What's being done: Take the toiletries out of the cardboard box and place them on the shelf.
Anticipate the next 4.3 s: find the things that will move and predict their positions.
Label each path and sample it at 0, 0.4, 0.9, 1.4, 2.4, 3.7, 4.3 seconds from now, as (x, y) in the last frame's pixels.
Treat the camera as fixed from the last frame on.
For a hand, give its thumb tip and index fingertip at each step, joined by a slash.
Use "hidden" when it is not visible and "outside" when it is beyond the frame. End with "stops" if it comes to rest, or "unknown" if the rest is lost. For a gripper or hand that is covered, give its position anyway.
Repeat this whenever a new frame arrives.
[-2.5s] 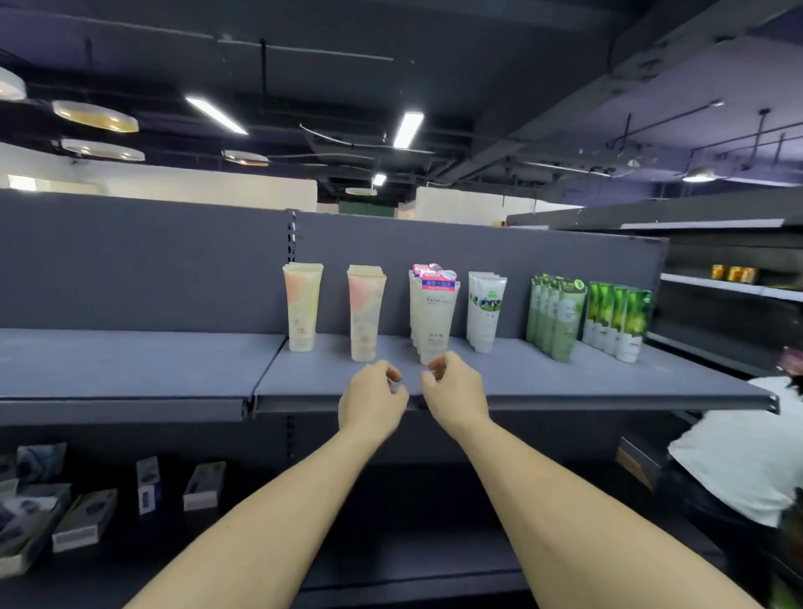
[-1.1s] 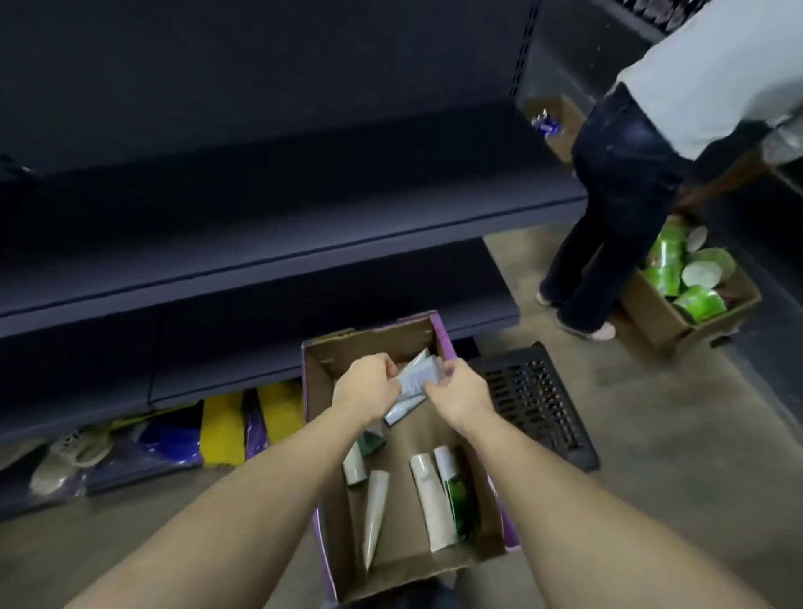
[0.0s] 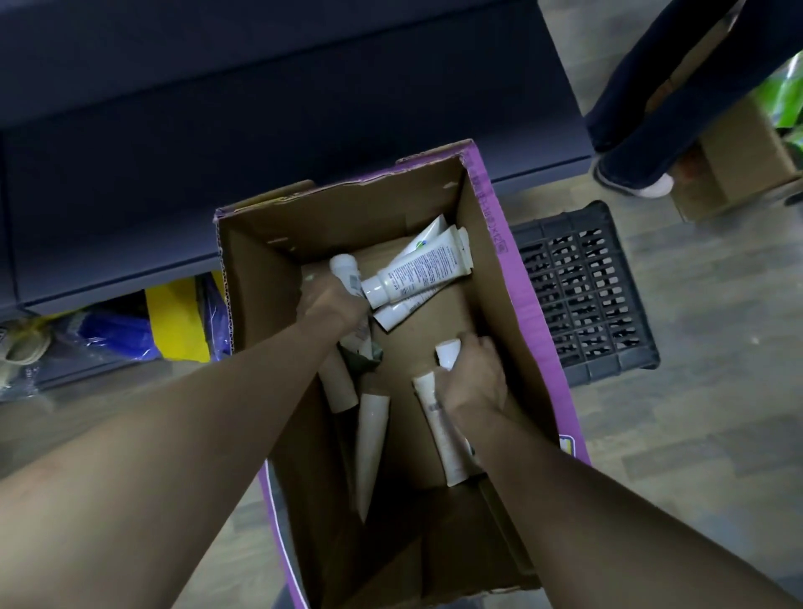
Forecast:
white facial cleanser tube with pink and blue label: (353, 301) (354, 348) (367, 353) (372, 396) hidden hidden hidden
glossy green and white tube: (454, 370) (438, 335) (437, 327) (431, 348) hidden hidden hidden
left hand: (367, 301)/(331, 288) (369, 337)/(359, 330) (370, 366)/(370, 323) (395, 396)/(388, 320) (259, 365)/(299, 281) unknown
right hand: (441, 365)/(460, 338) (430, 339)/(440, 313) (430, 326)/(465, 317) (466, 360)/(435, 365) (364, 295)/(415, 281) unknown

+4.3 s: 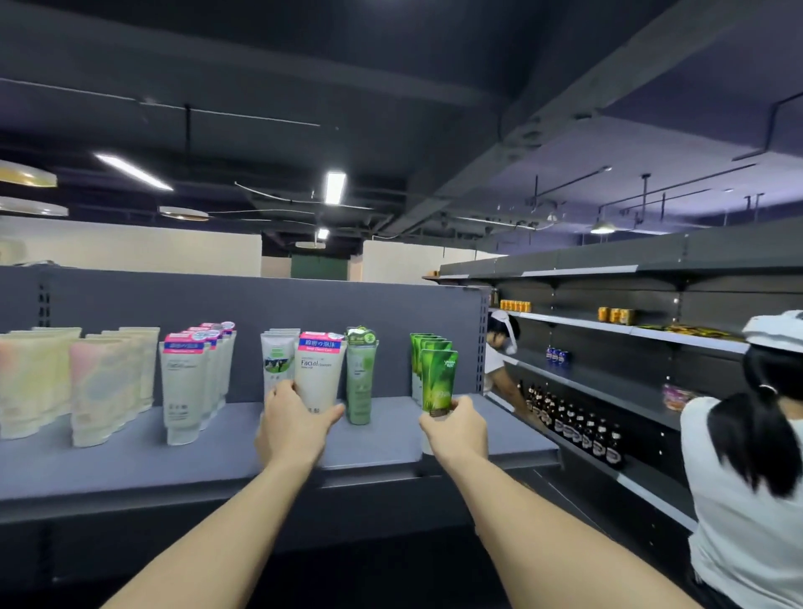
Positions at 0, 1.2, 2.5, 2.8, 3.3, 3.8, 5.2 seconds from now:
white facial cleanser tube with pink and blue label: (317, 379) (344, 378) (189, 387) (193, 389) (180, 392) (173, 418) (173, 418)
left hand: (342, 404)/(297, 390) (378, 397)/(334, 385) (194, 413)/(142, 401) (199, 413)/(148, 399) (175, 435)/(148, 424) outside outside
right hand: (428, 415)/(444, 410) (443, 398)/(457, 396) (278, 415)/(282, 414) (287, 423)/(290, 420) (292, 452)/(298, 450) outside outside

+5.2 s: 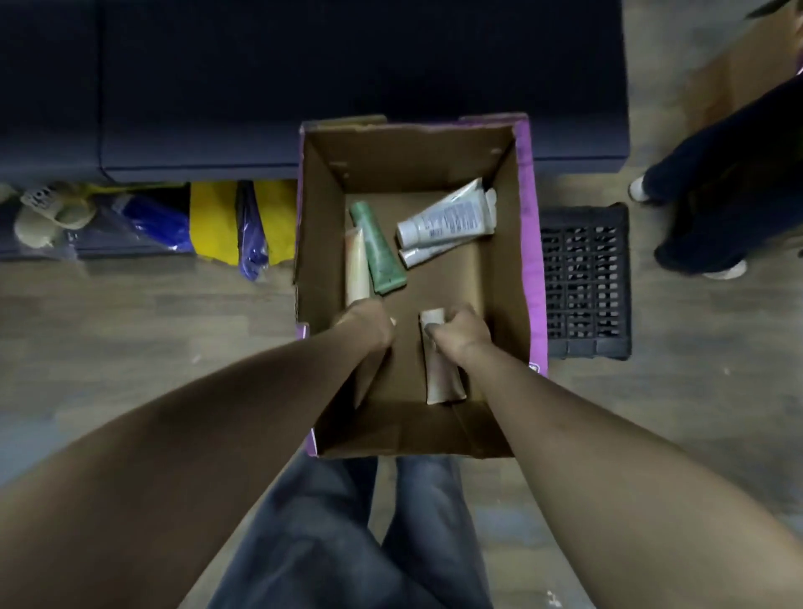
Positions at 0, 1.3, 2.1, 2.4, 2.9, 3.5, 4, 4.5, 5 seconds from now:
pale yellow and peach tube: (371, 362) (367, 274) (382, 291) (375, 282) (359, 275) outside hidden hidden hidden
cream and pink tube: (440, 358) (455, 292) (468, 273) (468, 281) (476, 262) outside hidden hidden hidden
left hand: (391, 317)/(376, 317) (405, 273)/(368, 275) (402, 340)/(382, 319) (421, 318)/(390, 293) (404, 291)/(387, 280) outside unknown
right hand: (429, 322)/(447, 317) (455, 302)/(448, 313) (460, 295)/(483, 297) (458, 282)/(469, 298) (444, 266)/(483, 265) outside unknown

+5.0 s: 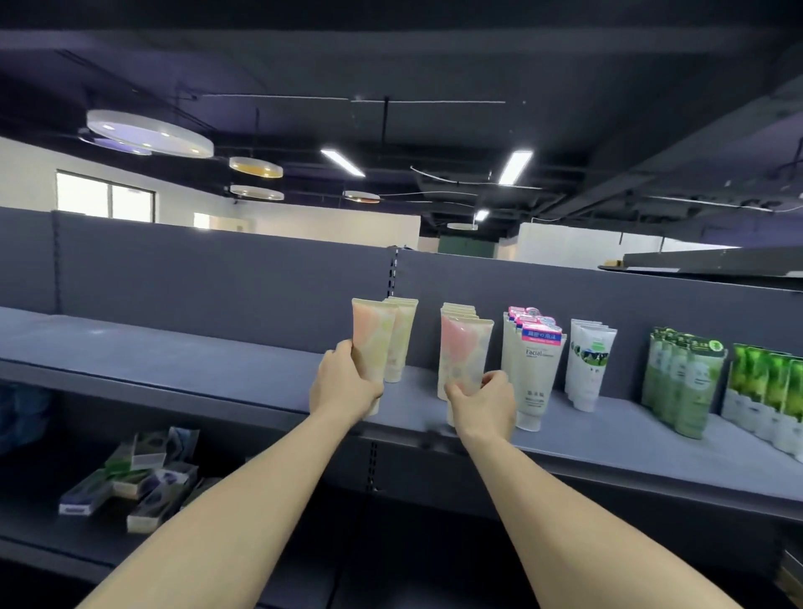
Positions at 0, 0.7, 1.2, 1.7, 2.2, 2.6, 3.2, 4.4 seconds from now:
pale yellow and peach tube: (370, 352) (395, 348) stops
cream and pink tube: (463, 367) (458, 361) (457, 361) (457, 359) (452, 352) stops
left hand: (379, 382)/(359, 353) (394, 369)/(383, 346) (390, 358)/(380, 344) (404, 368)/(376, 350) (467, 396)/(462, 404) (610, 523)/(616, 531) outside outside
right hand: (449, 382)/(476, 383) (440, 376)/(466, 381) (441, 374)/(463, 381) (435, 374)/(465, 379) (488, 405)/(497, 419) (666, 567)/(687, 580) outside outside

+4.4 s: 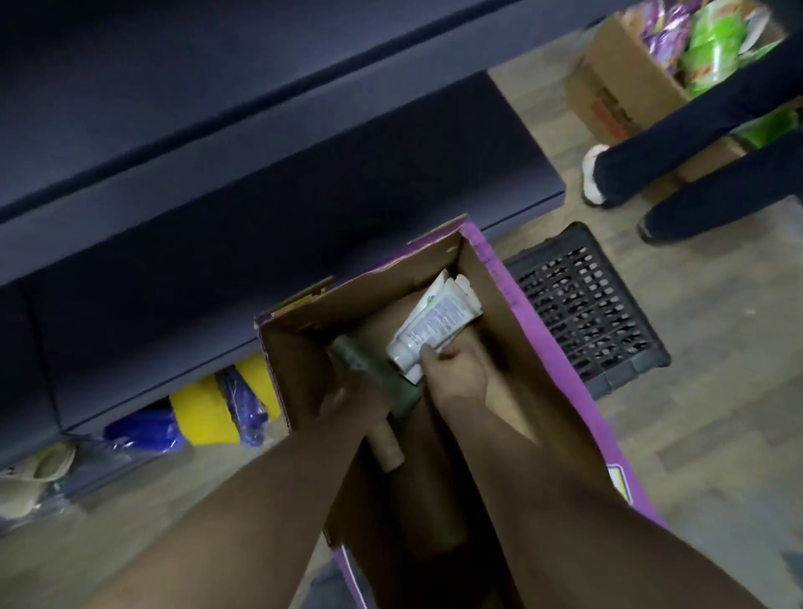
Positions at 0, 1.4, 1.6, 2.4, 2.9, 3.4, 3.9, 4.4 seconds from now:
pale yellow and peach tube: (374, 427) (385, 384) (378, 400) hidden hidden hidden hidden hidden
white facial cleanser tube with pink and blue label: (432, 326) (455, 386) (476, 389) hidden hidden hidden hidden hidden
left hand: (390, 384)/(365, 374) (418, 408)/(361, 401) (416, 430)/(357, 424) unknown
right hand: (425, 347)/(440, 355) (444, 396)/(452, 399) (464, 414)/(480, 408) unknown

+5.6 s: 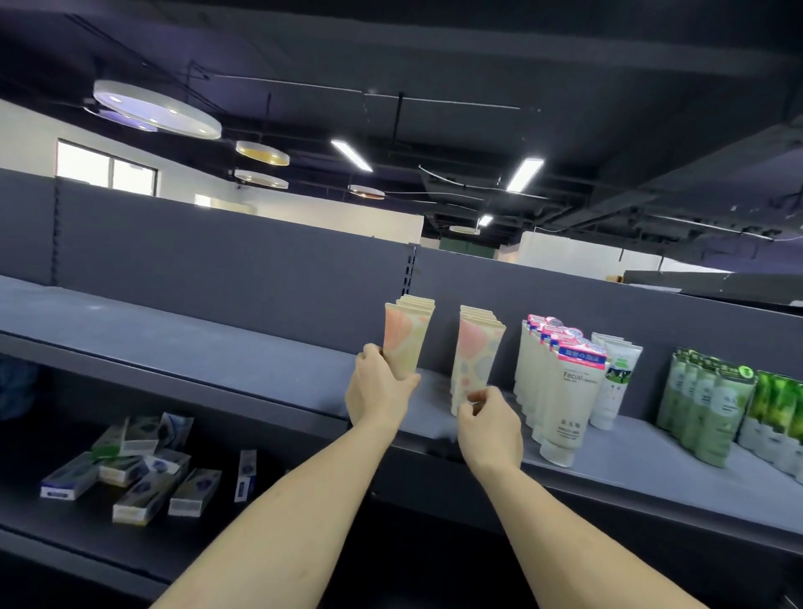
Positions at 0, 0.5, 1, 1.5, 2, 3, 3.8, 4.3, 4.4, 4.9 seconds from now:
pale yellow and peach tube: (400, 353) (401, 342) (403, 341) (411, 350) (449, 374) hidden hidden hidden hidden hidden
left hand: (417, 375)/(385, 361) (419, 367)/(388, 354) (422, 367)/(391, 352) (424, 389)/(390, 375) (626, 543)/(630, 557) outside outside outside outside outside
right hand: (472, 401)/(469, 401) (497, 384)/(493, 389) (500, 386)/(497, 394) (527, 420)/(526, 431) (731, 586)/(748, 568) outside outside outside outside outside

